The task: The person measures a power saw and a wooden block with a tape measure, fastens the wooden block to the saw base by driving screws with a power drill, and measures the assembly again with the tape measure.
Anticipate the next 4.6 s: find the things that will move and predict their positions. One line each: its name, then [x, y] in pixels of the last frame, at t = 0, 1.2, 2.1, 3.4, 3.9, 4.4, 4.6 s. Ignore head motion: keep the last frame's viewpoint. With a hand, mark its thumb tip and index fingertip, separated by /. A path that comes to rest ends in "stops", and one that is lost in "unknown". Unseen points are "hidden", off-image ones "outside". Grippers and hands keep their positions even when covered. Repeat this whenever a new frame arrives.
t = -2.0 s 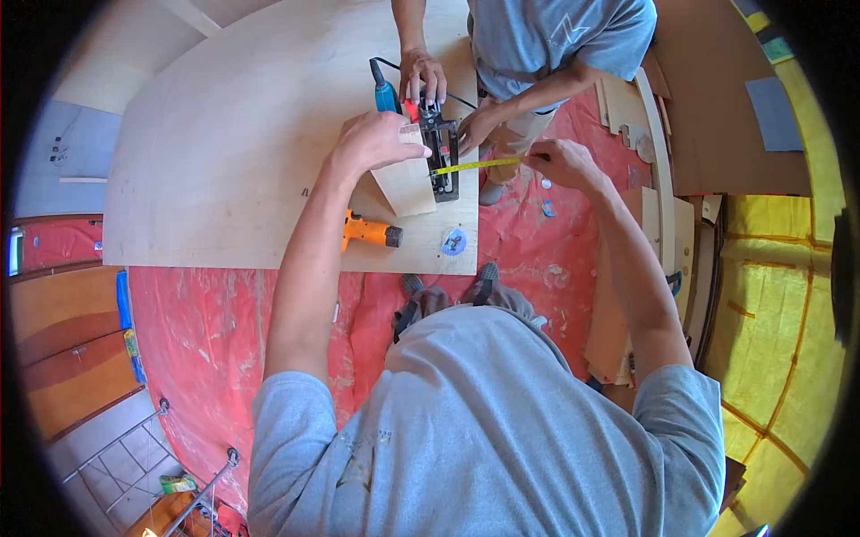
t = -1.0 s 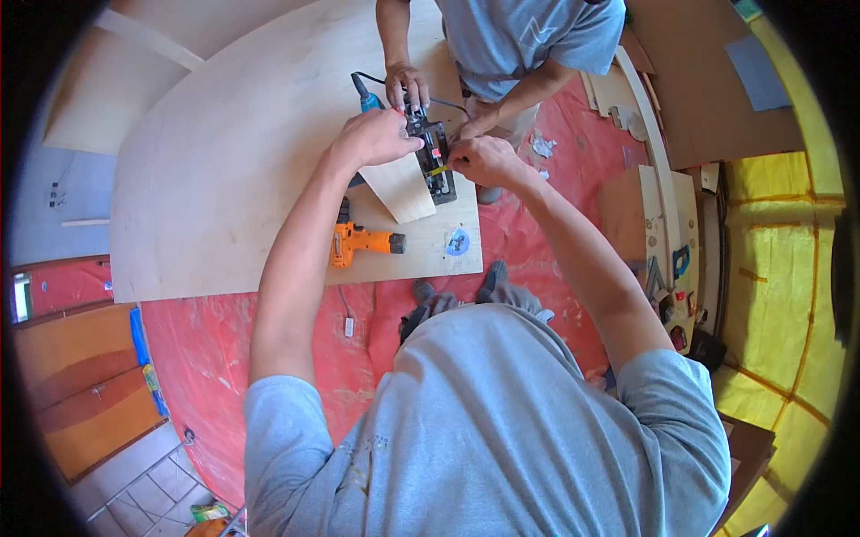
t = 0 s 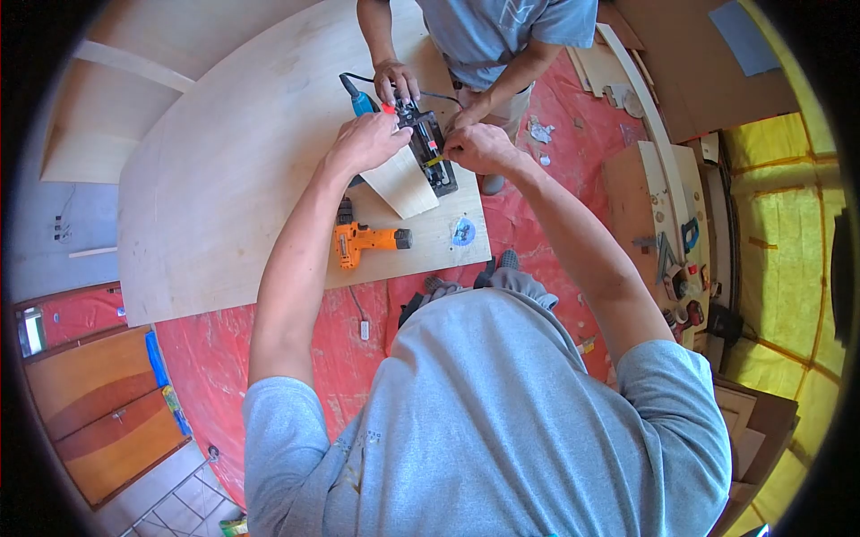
yellow and black tape measure: [454, 152] [457, 154] [455, 154] [456, 174] stops
right hand: [451, 153]/[448, 153] [451, 155]/[447, 154] [452, 155]/[448, 155] [455, 174]/[457, 175] stops

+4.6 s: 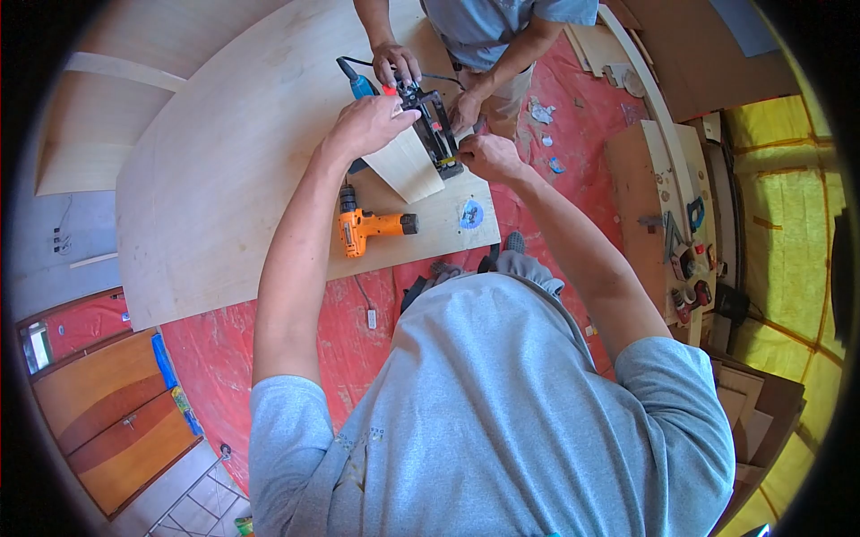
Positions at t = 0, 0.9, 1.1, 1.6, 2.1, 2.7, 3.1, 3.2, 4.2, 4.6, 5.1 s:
yellow and black tape measure: [465, 156] [460, 141] [462, 132] [459, 134] [459, 135] [459, 136] [459, 136] [459, 136] hidden hidden hidden
light wooden block: [406, 165] [407, 167] [408, 166] [408, 167] [407, 166] [407, 168] [408, 169] [407, 168] [401, 165] [396, 165] [387, 168]
right hand: [459, 157]/[463, 157] [459, 144]/[460, 143] [460, 132]/[459, 132] [454, 134]/[455, 134] [456, 135]/[456, 135] [454, 137]/[457, 137] [456, 139]/[456, 138] [456, 139]/[456, 138] [432, 230]/[439, 223] [430, 230]/[431, 213] [417, 234]/[411, 215]

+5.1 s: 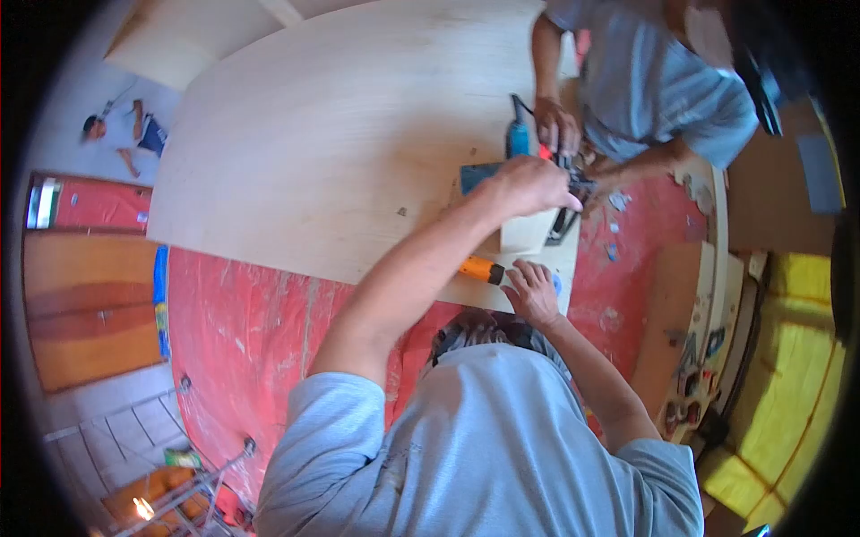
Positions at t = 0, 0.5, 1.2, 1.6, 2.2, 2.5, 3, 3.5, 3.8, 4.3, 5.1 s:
yellow and black tape measure: hidden [533, 282] [533, 282] [533, 282] [533, 282] [533, 282] [539, 283] [571, 266] [572, 250] [606, 230] [607, 226]
light wooden block: [525, 231] [533, 226] [510, 221] [499, 218] [522, 222] [535, 224] [547, 231] [549, 233] [541, 233] [544, 237] [555, 234]
left hand: [579, 211]/[545, 194] [581, 206]/[551, 193] [568, 206]/[558, 205] [562, 201]/[560, 203] [578, 209]/[555, 200] [580, 206]/[550, 188] [581, 208]/[552, 188] [580, 208]/[552, 186] [577, 207]/[555, 174] [573, 203]/[580, 168] [581, 197]/[576, 185]
right hand: [505, 290]/[509, 272] [489, 285]/[489, 266] [405, 226]/[407, 220] [407, 214]/[413, 215] [414, 236]/[418, 226] [412, 242]/[414, 233] [528, 301]/[531, 276] [553, 272]/[572, 258] [554, 261]/[568, 239] [595, 225]/[604, 188] [595, 236]/[600, 193]

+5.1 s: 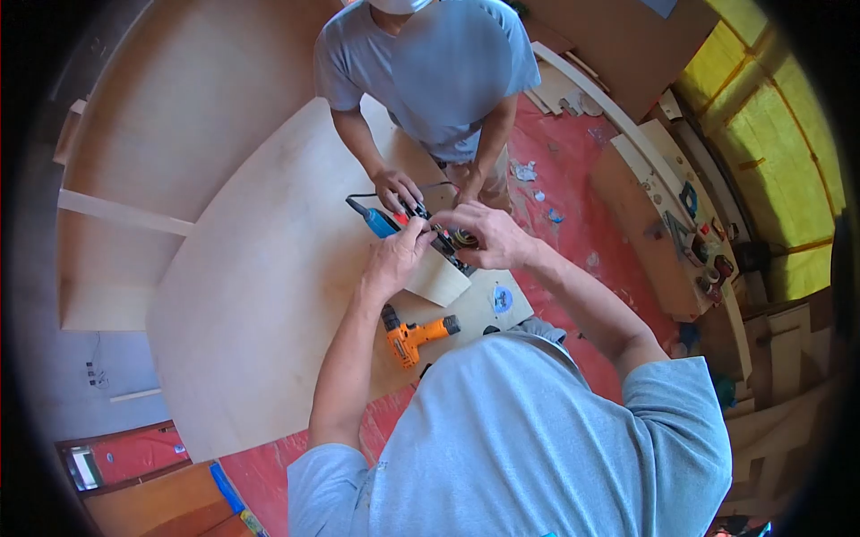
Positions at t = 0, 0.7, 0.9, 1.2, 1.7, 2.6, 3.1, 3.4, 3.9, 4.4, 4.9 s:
yellow and black tape measure: [465, 239] [549, 210] [536, 220] [518, 221] [516, 222] [522, 211] [510, 205] stops
left hand: [432, 235]/[424, 229] [441, 245]/[419, 220] [441, 246]/[414, 221] [440, 249]/[411, 224] [441, 248]/[411, 231] [440, 247]/[412, 231] [441, 247]/[412, 244] [443, 246]/[412, 243] [431, 228]/[414, 241] [425, 229]/[411, 218] [429, 235]/[432, 210]
right hand: [461, 254]/[437, 223] [538, 219]/[537, 214] [528, 229]/[530, 224] [509, 233]/[514, 229] [508, 233]/[508, 228] [518, 220]/[519, 218] [505, 213]/[504, 210] stops

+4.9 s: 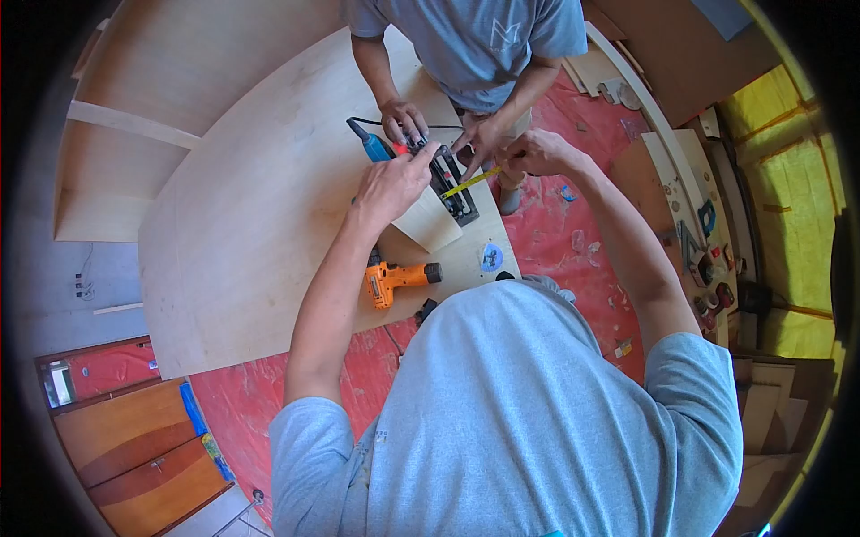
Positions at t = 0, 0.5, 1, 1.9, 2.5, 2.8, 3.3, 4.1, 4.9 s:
yellow and black tape measure: [517, 158] [518, 158] [517, 158] [520, 162] [499, 247] [453, 267] [465, 261] stops
light wooden block: [429, 220] [429, 220] [428, 220] [429, 221] [423, 218] [420, 216] [424, 222] [422, 227] [386, 214]
left hand: [424, 169]/[433, 143] [425, 170]/[430, 143] [425, 167]/[429, 142] [424, 165]/[429, 145] [420, 165]/[427, 144] [422, 166]/[423, 142] [423, 167]/[424, 135] [409, 186]/[403, 170] [420, 176]/[408, 166]
right hand: [514, 165]/[510, 161] [516, 166]/[512, 161] [517, 166]/[516, 161] [517, 168]/[515, 163] [486, 256]/[494, 248] [448, 279]/[453, 267] [428, 182]/[432, 137] [428, 184]/[429, 143] [353, 276]/[350, 271]

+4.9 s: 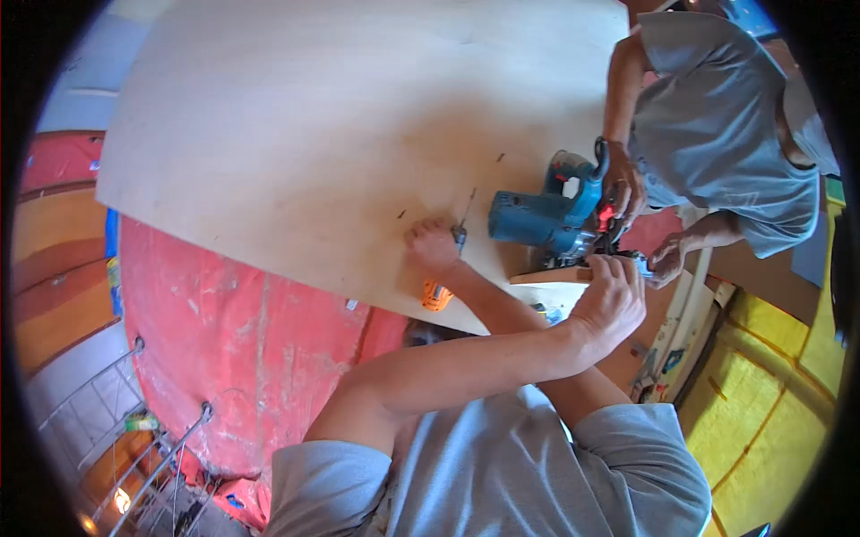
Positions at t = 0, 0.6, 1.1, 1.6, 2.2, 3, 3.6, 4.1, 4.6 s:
light wooden block: [554, 277] [589, 278] [623, 280] [593, 279] [586, 275] [582, 271] [584, 276] [582, 271] [581, 268]
left hand: [625, 291]/[620, 266] [617, 286]/[621, 277] [613, 286]/[628, 257] [604, 294]/[579, 241] [600, 283]/[587, 258] [587, 282]/[578, 263] [588, 288]/[579, 265] [588, 281]/[578, 262] [592, 279]/[582, 257]
right hand: [412, 248]/[411, 240] [632, 329]/[643, 319] [630, 306]/[636, 289] [633, 297]/[638, 280] [629, 257]/[613, 234] [605, 244]/[587, 226] [609, 235]/[581, 216] [605, 238]/[578, 221] [607, 251]/[585, 232]

